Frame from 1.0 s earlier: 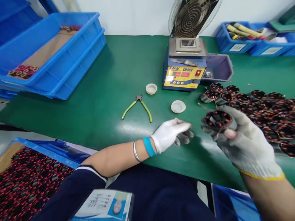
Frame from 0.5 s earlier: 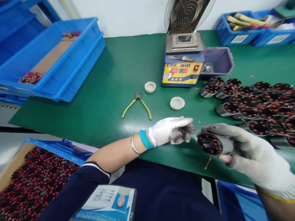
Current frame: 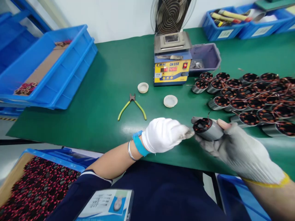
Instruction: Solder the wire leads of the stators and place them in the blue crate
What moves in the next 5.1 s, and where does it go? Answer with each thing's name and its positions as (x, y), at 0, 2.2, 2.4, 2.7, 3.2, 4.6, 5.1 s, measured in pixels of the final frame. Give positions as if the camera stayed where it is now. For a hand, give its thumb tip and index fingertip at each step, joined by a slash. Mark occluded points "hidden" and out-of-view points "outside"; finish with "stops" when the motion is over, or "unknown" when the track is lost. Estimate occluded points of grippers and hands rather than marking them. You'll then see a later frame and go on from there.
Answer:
metal stator with copper windings: (207, 129) hidden hidden (181, 21) hidden hidden hidden
metal stator with copper windings: (245, 120) (245, 120) (245, 120) (245, 120) (245, 120) (245, 120) (225, 129)
left hand: (192, 136)/(182, 136) (202, 162)/(189, 147) (203, 161)/(190, 147) (202, 160)/(188, 147) (197, 151)/(179, 150) (197, 152)/(187, 146) (197, 132)/(193, 137)

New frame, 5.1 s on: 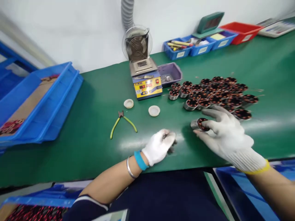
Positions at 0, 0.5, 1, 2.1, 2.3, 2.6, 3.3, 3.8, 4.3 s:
metal stator with copper windings: (201, 125) (162, 128) (161, 130) (175, 147) (170, 146) (176, 142) (171, 141) (174, 146) (184, 153)
left hand: (177, 133)/(178, 138) (157, 119)/(158, 123) (162, 122)/(157, 120) (170, 126)/(181, 141) (146, 115)/(149, 128) (169, 126)/(185, 145) (163, 135)/(177, 136) (160, 121)/(165, 133) (169, 127)/(181, 140)
right hand: (194, 129)/(198, 127) (164, 137)/(167, 139) (170, 139)/(171, 140) (176, 143)/(175, 144) (180, 145)/(177, 146) (178, 142)/(176, 143) (174, 125)/(174, 126) (183, 146)/(180, 150) (182, 142)/(182, 146)

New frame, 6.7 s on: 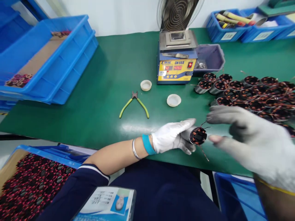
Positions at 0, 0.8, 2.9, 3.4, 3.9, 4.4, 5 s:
metal stator with copper windings: (195, 136) (199, 119) (187, 24) (225, 54) outside outside hidden
left hand: (195, 120)/(198, 132) (185, 117)/(192, 126) (198, 141)/(190, 134) (199, 145)/(187, 140) (196, 143)/(193, 136) (202, 145)/(193, 134) (198, 142)/(193, 134)

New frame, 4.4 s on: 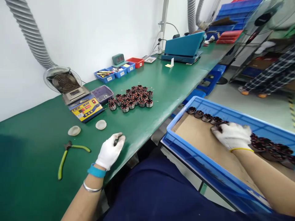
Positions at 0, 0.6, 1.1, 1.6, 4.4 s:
metal stator with copper windings: (149, 103) (149, 103) (127, 134) (113, 133) (126, 138)
left hand: (123, 137)/(122, 135) (121, 137)/(122, 135) (110, 129)/(123, 133) (96, 131)/(104, 131) (105, 128)/(114, 137)
right hand: (211, 126)/(217, 131) (153, 114)/(155, 103) (120, 138)/(121, 135) (106, 133)/(106, 133) (107, 125)/(112, 124)

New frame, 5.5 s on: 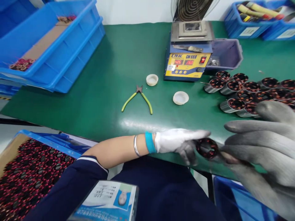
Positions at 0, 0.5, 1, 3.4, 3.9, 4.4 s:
metal stator with copper windings: (206, 147) (200, 143) (197, 136) (201, 128) (207, 108) (207, 112)
left hand: (202, 127)/(213, 145) (202, 121)/(208, 133) (200, 119)/(205, 130) (220, 122)/(203, 118) (216, 141)/(197, 125) unknown

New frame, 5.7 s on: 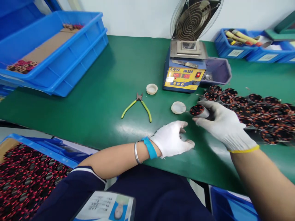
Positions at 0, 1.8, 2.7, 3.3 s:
metal stator with copper windings: (199, 111) (217, 19) outside outside
left hand: (196, 143)/(186, 124) (207, 157)/(195, 131) (199, 150)/(189, 128) (203, 158)/(190, 132)
right hand: (193, 118)/(197, 103) (202, 23)/(215, 27) outside outside

